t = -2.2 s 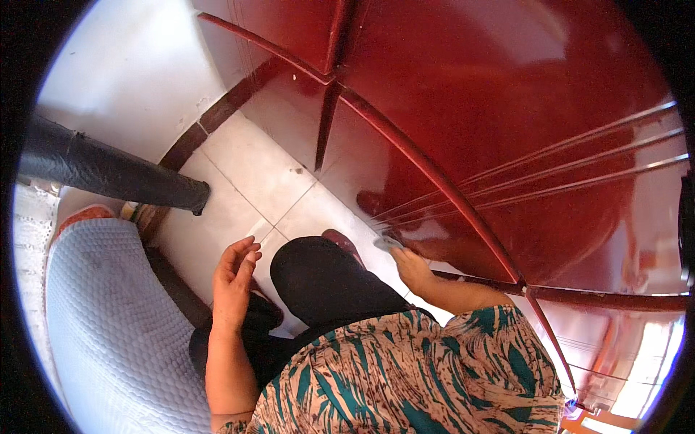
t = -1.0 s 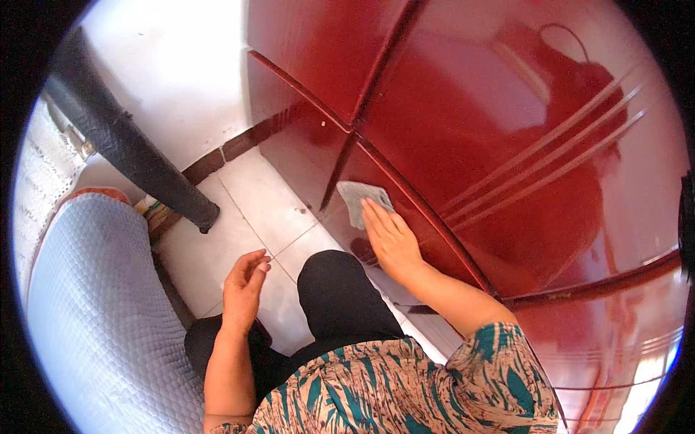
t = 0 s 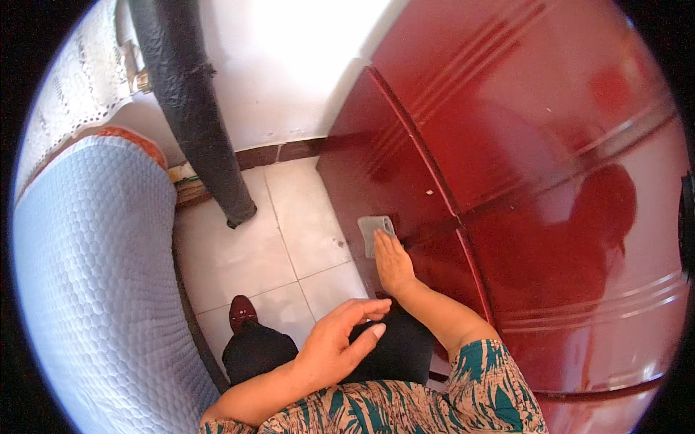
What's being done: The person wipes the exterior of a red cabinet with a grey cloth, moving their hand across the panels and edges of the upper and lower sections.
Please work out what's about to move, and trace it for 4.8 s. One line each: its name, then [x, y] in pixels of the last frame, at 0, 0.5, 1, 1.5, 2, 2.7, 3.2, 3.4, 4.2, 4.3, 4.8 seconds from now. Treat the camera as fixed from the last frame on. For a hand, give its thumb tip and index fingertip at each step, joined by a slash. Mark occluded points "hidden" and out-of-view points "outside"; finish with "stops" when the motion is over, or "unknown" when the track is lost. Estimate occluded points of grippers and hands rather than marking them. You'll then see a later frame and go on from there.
grey cloth: [376, 233] [368, 129] [365, 254] [376, 265] [387, 165] [360, 108] [344, 143] [328, 134] [388, 205] [404, 216] [521, 170]
left hand: [380, 329]/[388, 305] [370, 325]/[378, 301] [370, 291]/[369, 271] [377, 263]/[381, 262] [398, 187]/[385, 166] [369, 121]/[354, 106] [353, 152]/[340, 143] [330, 137]/[331, 146] [406, 222]/[378, 198] [421, 233]/[392, 206] [530, 217]/[523, 154]
right hand: [383, 261]/[378, 237] [363, 169]/[363, 143] [368, 258]/[367, 252] [395, 271]/[390, 258] [347, 294]/[338, 286] [354, 336]/[347, 313] [350, 339]/[344, 315] [352, 338]/[346, 313] [341, 343]/[336, 327] [337, 343]/[332, 328] [320, 325]/[322, 315]

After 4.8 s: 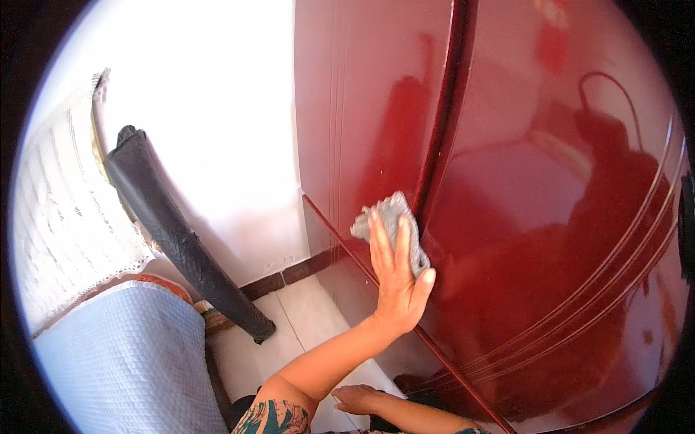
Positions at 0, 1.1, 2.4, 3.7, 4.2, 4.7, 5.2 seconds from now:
grey cloth: [391, 230] [345, 179] [327, 205] [303, 131] [446, 95] [622, 273] [553, 73]
left hand: [424, 264]/[389, 215] [340, 185]/[328, 175] [352, 217]/[323, 197] [313, 124]/[308, 125] [499, 162]/[463, 80] [589, 367]/[642, 295] [601, 149]/[542, 55]

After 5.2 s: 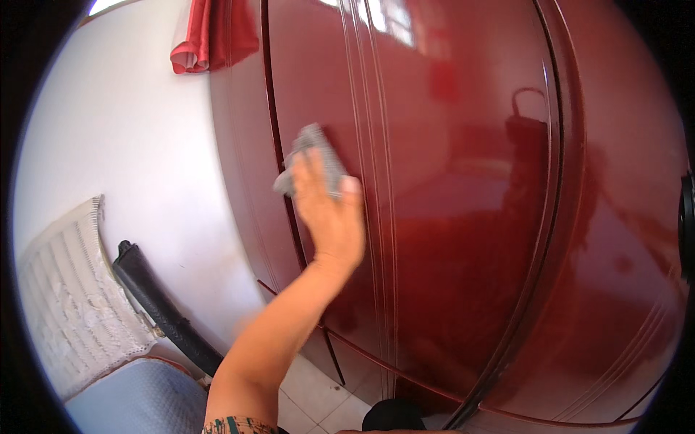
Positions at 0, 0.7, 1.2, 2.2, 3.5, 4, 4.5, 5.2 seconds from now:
grey cloth: [311, 163] [296, 160] [484, 327] [348, 317] [296, 268] [280, 334] [281, 292] [301, 322]
left hand: [355, 180]/[312, 152] [333, 171]/[297, 146] [490, 381]/[512, 339] [383, 338]/[354, 309] [317, 277]/[286, 265] [262, 333]/[268, 330] [294, 293]/[282, 289] [313, 327]/[299, 319]

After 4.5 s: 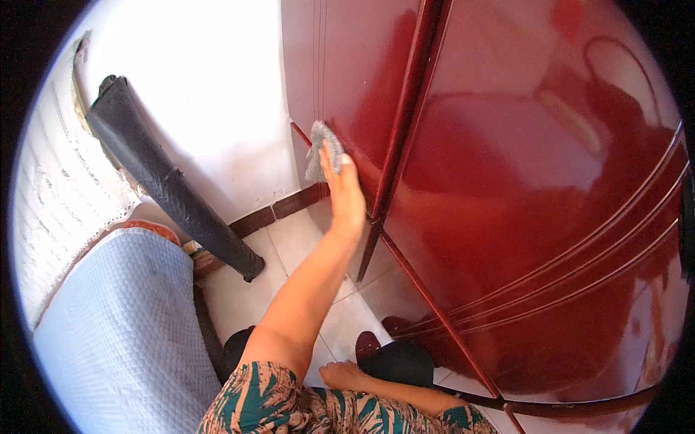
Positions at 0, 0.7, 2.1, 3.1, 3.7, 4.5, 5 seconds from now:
grey cloth: [324, 150] [339, 200] [342, 255] [347, 336] [333, 310] [305, 384] [323, 414]
left hand: [346, 158]/[326, 145] [356, 212]/[336, 193] [348, 251]/[350, 248] [324, 331]/[336, 325] [199, 428]/[192, 409] outside/[188, 429] outside/[193, 433]
right hand: [325, 378]/[329, 375] [325, 379]/[327, 376] [324, 386]/[327, 380] [360, 339]/[348, 326] [336, 308]/[330, 303] [318, 382]/[316, 384] outside

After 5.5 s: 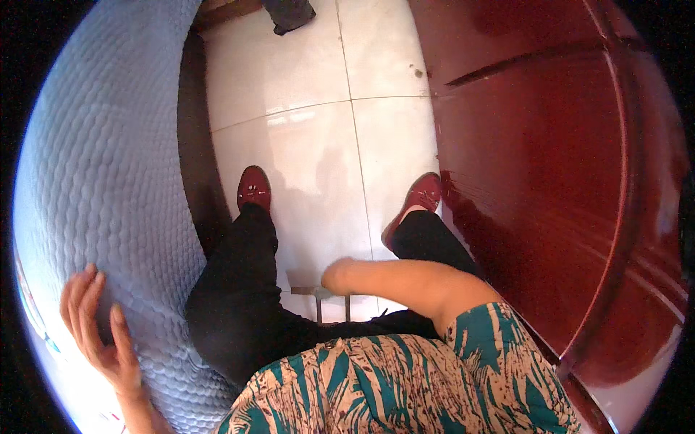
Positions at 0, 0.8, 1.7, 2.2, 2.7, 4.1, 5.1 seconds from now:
grey cloth: [324, 291] [356, 252] hidden hidden [662, 323] hidden hidden
left hand: [109, 307]/[97, 279] [103, 279]/[95, 264] [167, 329]/[158, 331] [182, 338]/[171, 329] [188, 338]/[180, 326] [231, 340]/[234, 313] [411, 299]/[415, 273]
right hand: [340, 291]/[337, 290] [374, 264]/[364, 246] unknown

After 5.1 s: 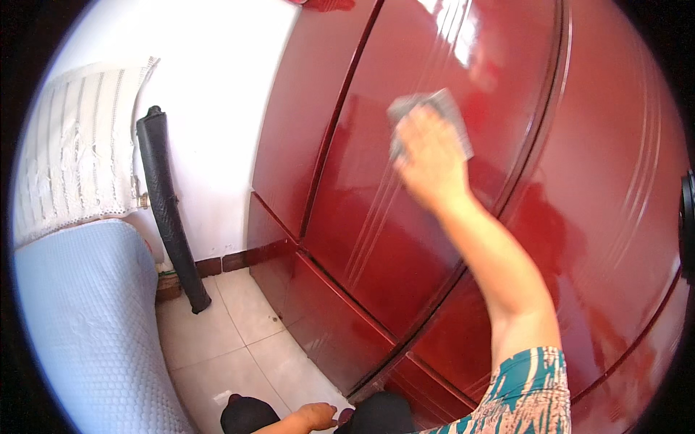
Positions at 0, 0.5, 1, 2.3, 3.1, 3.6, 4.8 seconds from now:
grey cloth: [428, 126] [339, 188] [356, 177] [373, 353] [319, 279] [344, 360] [343, 359]
left hand: [339, 425]/[334, 414] [357, 425]/[352, 416] [356, 418]/[351, 410] [343, 415]/[336, 404] outside/[355, 428] [340, 405]/[340, 401] [341, 352]/[337, 352]
right hand: [404, 159]/[407, 123] [331, 213]/[324, 186] [350, 206]/[339, 179] [374, 368]/[363, 352] [318, 300]/[310, 281] [344, 374]/[336, 360] outside

